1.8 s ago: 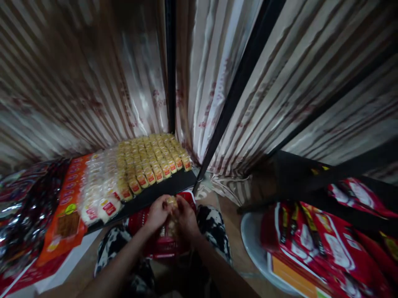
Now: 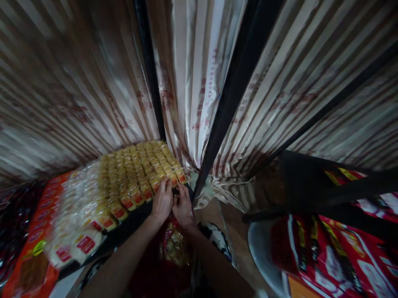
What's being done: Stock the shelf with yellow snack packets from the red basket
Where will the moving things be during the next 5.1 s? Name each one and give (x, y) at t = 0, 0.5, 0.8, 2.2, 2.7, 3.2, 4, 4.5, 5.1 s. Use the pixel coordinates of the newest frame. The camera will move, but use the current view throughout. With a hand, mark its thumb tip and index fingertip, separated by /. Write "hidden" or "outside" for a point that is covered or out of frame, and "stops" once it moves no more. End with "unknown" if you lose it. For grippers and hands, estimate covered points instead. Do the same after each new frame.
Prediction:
yellow snack packet with red label: hidden hidden hidden hidden hidden (156, 245) (161, 194) (164, 186) (165, 185)
left hand: (169, 190)/(172, 180) (166, 194)/(172, 184) (164, 225)/(170, 222) unknown
right hand: (178, 197)/(177, 182) (179, 195)/(179, 181) (172, 220)/(169, 212) unknown

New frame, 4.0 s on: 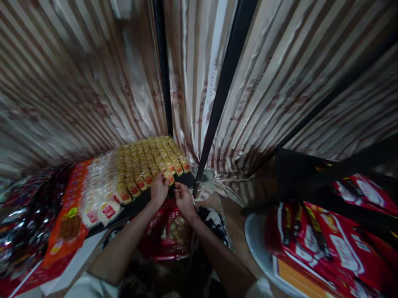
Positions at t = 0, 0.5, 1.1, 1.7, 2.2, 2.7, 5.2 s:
yellow snack packet with red label: (169, 177) (171, 172) stops
left hand: (167, 179)/(166, 175) (170, 175)/(169, 170) (172, 173)/(169, 170) (173, 177)/(173, 170) (173, 183)/(173, 172) (173, 184)/(174, 173) (166, 219)/(165, 227)
right hand: (178, 192)/(174, 184) (180, 181)/(175, 172) (179, 184)/(176, 174) (179, 184)/(174, 172) (179, 184)/(175, 171) (179, 183)/(174, 173) (164, 225)/(162, 224)

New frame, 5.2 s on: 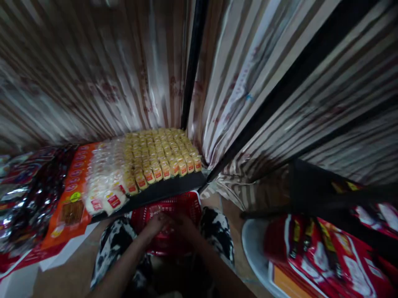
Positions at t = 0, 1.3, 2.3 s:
left hand: (173, 218)/(171, 226) (172, 178)/(172, 171) (177, 172)/(174, 167)
right hand: (170, 224)/(167, 221) (184, 185)/(178, 174) (183, 187)/(178, 174)

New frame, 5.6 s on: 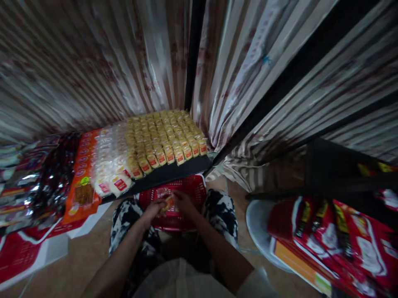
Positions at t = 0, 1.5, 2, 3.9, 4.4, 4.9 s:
yellow snack packet with red label: (169, 201) (171, 159) stops
left hand: (168, 202)/(168, 204) (168, 162)/(170, 154) (169, 161)/(168, 153) unknown
right hand: (172, 196)/(171, 195) (179, 175)/(174, 167) (176, 172)/(172, 163) unknown

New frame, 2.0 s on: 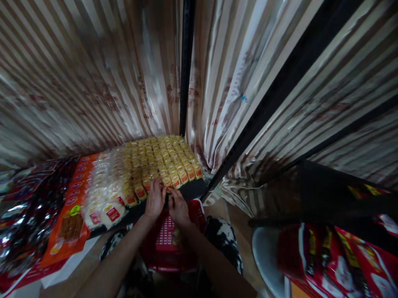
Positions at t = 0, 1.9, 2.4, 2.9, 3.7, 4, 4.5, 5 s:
yellow snack packet with red label: hidden hidden hidden hidden (162, 229) (166, 233) (163, 224) (157, 188)

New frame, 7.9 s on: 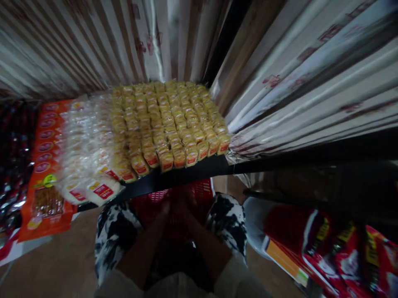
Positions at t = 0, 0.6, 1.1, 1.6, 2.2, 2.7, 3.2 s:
yellow snack packet with red label: hidden (162, 199) (166, 223) (165, 230) (147, 173) (150, 166) (153, 165)

